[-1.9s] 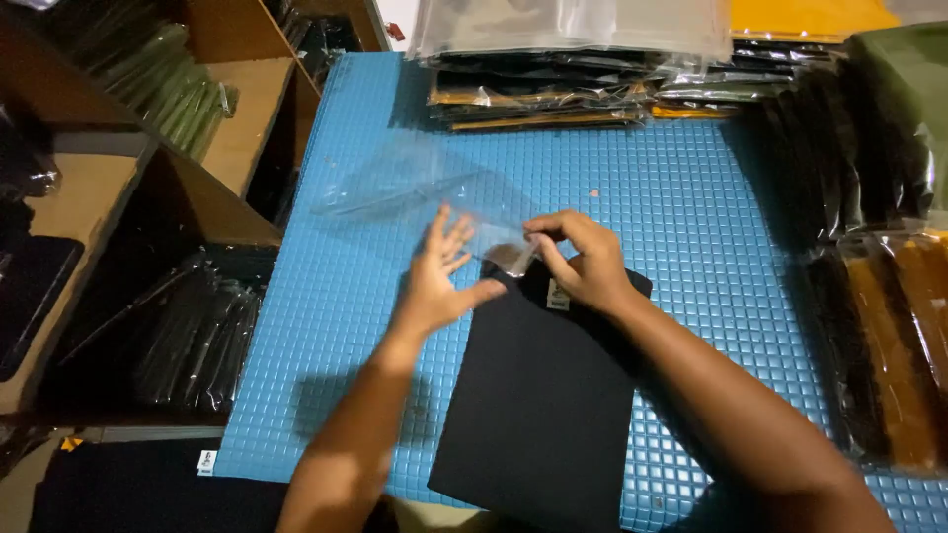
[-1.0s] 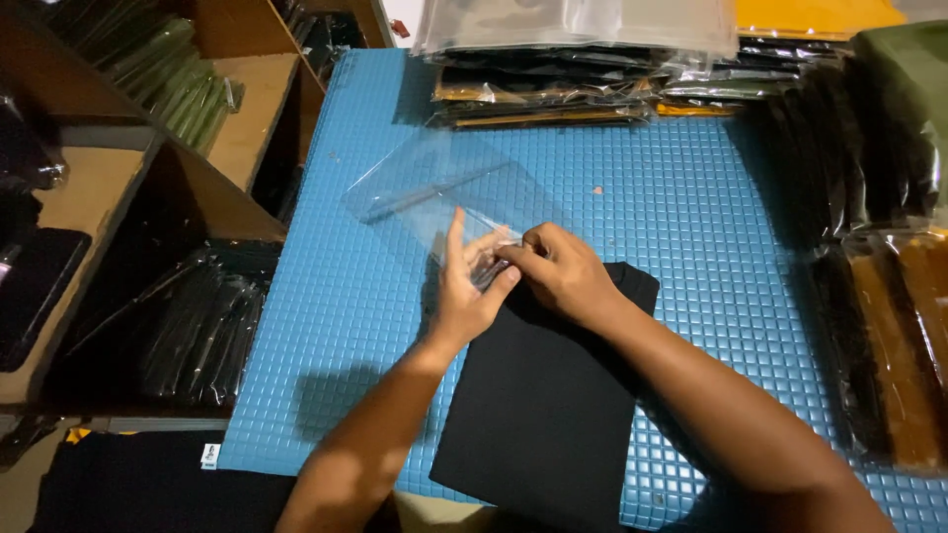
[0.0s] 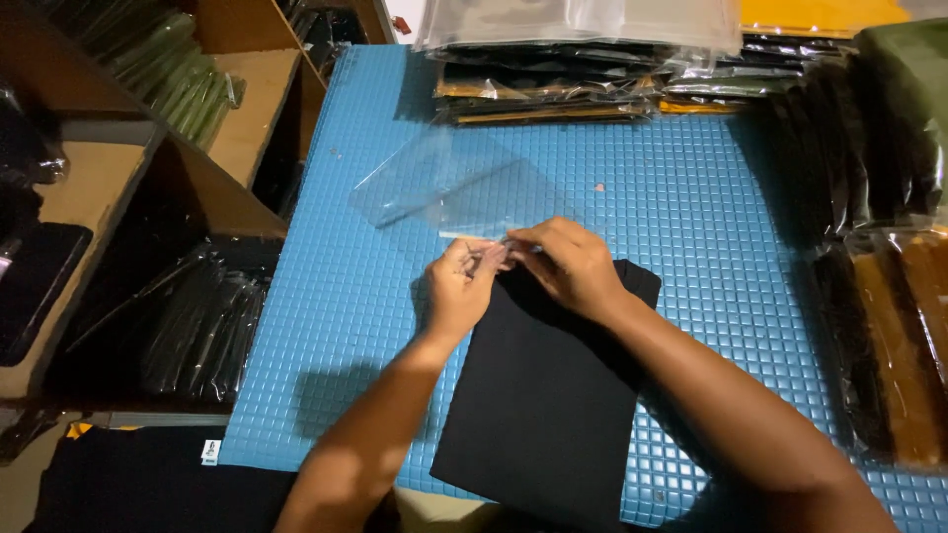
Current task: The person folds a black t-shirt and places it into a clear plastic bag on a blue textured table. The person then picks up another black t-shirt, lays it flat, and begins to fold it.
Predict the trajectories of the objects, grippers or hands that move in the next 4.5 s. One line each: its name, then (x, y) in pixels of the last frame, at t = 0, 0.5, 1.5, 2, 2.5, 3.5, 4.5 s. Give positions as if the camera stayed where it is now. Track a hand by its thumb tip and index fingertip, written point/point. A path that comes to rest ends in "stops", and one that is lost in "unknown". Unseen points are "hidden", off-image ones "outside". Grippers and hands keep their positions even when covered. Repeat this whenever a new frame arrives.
clear plastic bag: (456, 204) (459, 205) (466, 205) (458, 207) (458, 206) (479, 217) (489, 230)
left hand: (502, 249)/(497, 247) (468, 251)/(483, 232) (433, 218)/(425, 209) (526, 303)/(481, 224) (481, 255)/(489, 267) (477, 328)/(472, 333) (421, 226)/(444, 229)
right hand: (515, 246)/(513, 238) (523, 239)/(519, 248) (535, 245)/(537, 253) (519, 254)/(521, 251) (539, 225)/(532, 225) (520, 269)/(498, 238) (487, 308)/(471, 282)

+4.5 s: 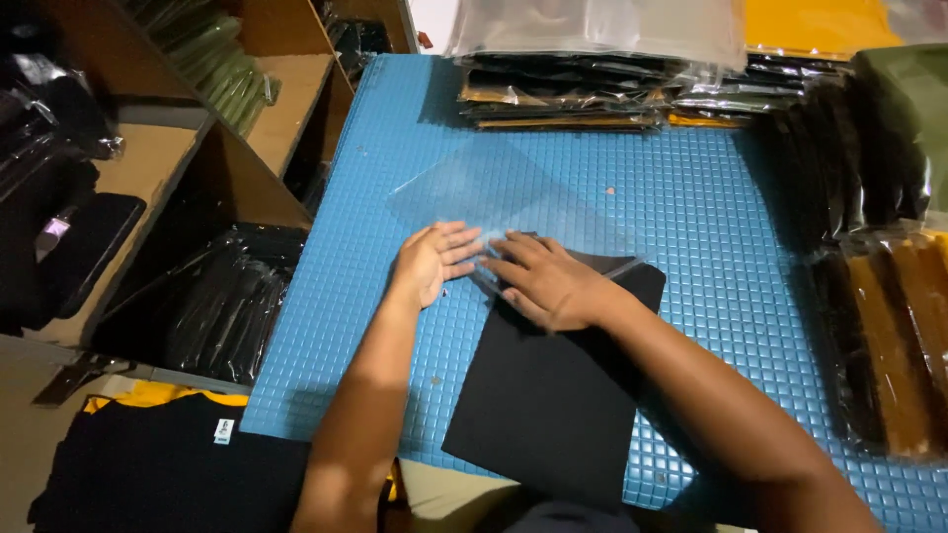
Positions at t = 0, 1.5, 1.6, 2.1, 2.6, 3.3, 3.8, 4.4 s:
clear plastic bag: (507, 225) (531, 253) (538, 256) (539, 257) (545, 255) (533, 257) (526, 257) (523, 262)
left hand: (442, 221)/(462, 225) (519, 327)/(545, 302) (520, 335)/(547, 312) (471, 268)/(445, 227) (474, 271)/(444, 229) (467, 258)/(439, 221) (449, 243)/(424, 213) (465, 258)/(442, 212)
right hand: (504, 294)/(488, 271) (449, 243)/(432, 211) (444, 237)/(432, 204) (447, 236)/(451, 193) (467, 229)/(480, 177) (447, 241)/(439, 206) (442, 254)/(425, 222) (468, 282)/(453, 227)

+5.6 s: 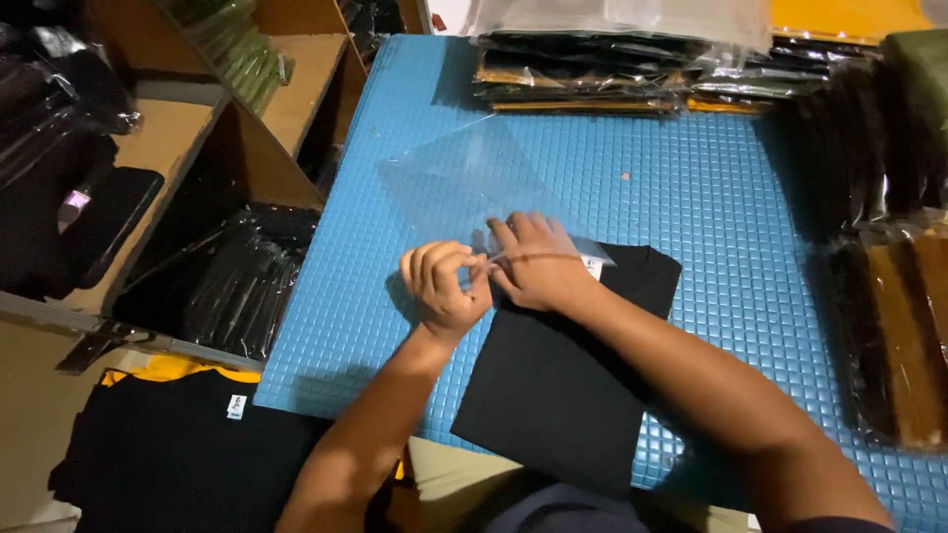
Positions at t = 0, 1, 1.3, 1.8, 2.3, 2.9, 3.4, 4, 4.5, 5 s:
folded black t-shirt: (563, 363) (563, 360) (571, 365) (619, 341) (630, 350) (629, 340) (620, 346) (624, 315) (623, 329) (624, 332)
left hand: (473, 257)/(476, 261) (474, 241)/(471, 245) stops
right hand: (494, 276)/(494, 224) (539, 336)/(495, 296) (543, 345)/(496, 280) (601, 307)/(624, 277) (615, 315)/(608, 287) (614, 296)/(620, 308) (579, 343)/(589, 315) (581, 305)/(584, 303) (583, 314)/(587, 304) (583, 323)/(596, 293)

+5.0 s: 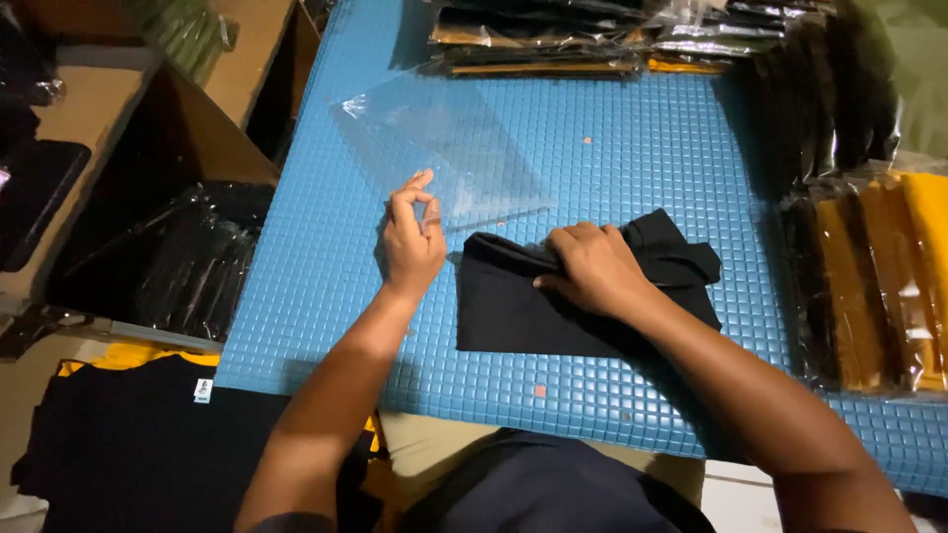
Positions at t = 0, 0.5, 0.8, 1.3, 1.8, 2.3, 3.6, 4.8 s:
clear plastic bag: (441, 151) (439, 151) (438, 152) (438, 154) (438, 153) (438, 151) (429, 145) (431, 135)
folded black t-shirt: (587, 293) (588, 283) (586, 286) (585, 299) (584, 297) (584, 291) (571, 271) (553, 260)
left hand: (431, 201)/(429, 204) (435, 200)/(432, 204) (437, 201)/(432, 204) (434, 202)/(431, 205) (434, 204)/(430, 207) (432, 201)/(431, 203) (440, 205)/(448, 204) (441, 206)/(451, 199)
right hand: (545, 286)/(558, 255) (542, 266)/(548, 273) (544, 269)/(551, 283) (533, 312)/(539, 303) (542, 342)/(522, 297) (559, 308)/(524, 302) (569, 257)/(512, 211) (537, 227)/(507, 182)

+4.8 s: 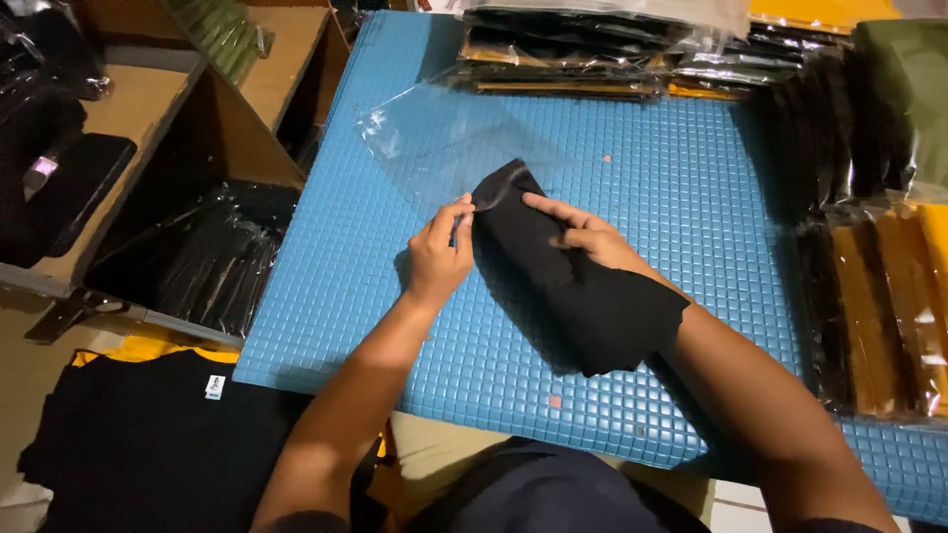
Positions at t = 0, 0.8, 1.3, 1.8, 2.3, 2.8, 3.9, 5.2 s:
clear plastic bag: (459, 148) (449, 153) (439, 147) (432, 144) (449, 168) (466, 185) (466, 177) (549, 200)
folded black t-shirt: (570, 274) (541, 255) (515, 224) (499, 201) (521, 220) (538, 254) (502, 229) (559, 256)
left hand: (465, 216)/(475, 210) (470, 219)/(476, 221) (467, 218)/(471, 222) (464, 221)/(469, 226) (426, 225)/(431, 213) (450, 225)/(413, 193) (527, 300)/(464, 196) (520, 291)/(542, 245)
right hand: (556, 241)/(529, 197) (511, 234)/(482, 199) (504, 217)/(473, 183) (480, 218)/(452, 159) (496, 203)/(469, 157) (513, 239)/(490, 194) (479, 219)/(456, 179) (541, 227)/(551, 211)

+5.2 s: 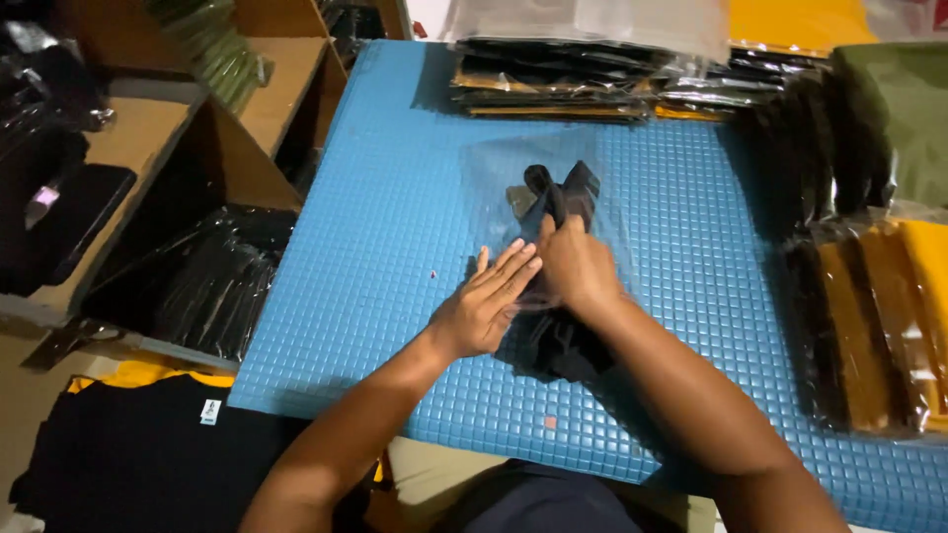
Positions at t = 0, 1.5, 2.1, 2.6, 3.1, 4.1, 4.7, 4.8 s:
folded black t-shirt: (557, 274) (541, 259) (547, 257) (552, 254) (543, 256) (556, 255) stops
left hand: (518, 309)/(540, 264) (506, 287)/(511, 245) (470, 208)/(455, 185) (474, 171)/(468, 153) (473, 159)/(464, 150) (487, 175)/(465, 158) (485, 212)/(464, 186) (497, 239)/(471, 201)
right hand: (538, 246)/(548, 229) (550, 219)/(573, 203) (477, 258)/(515, 212) (491, 220)/(495, 212) (476, 244)/(486, 240) (510, 262)/(518, 215) (503, 274)/(509, 220) (506, 296)/(512, 235)

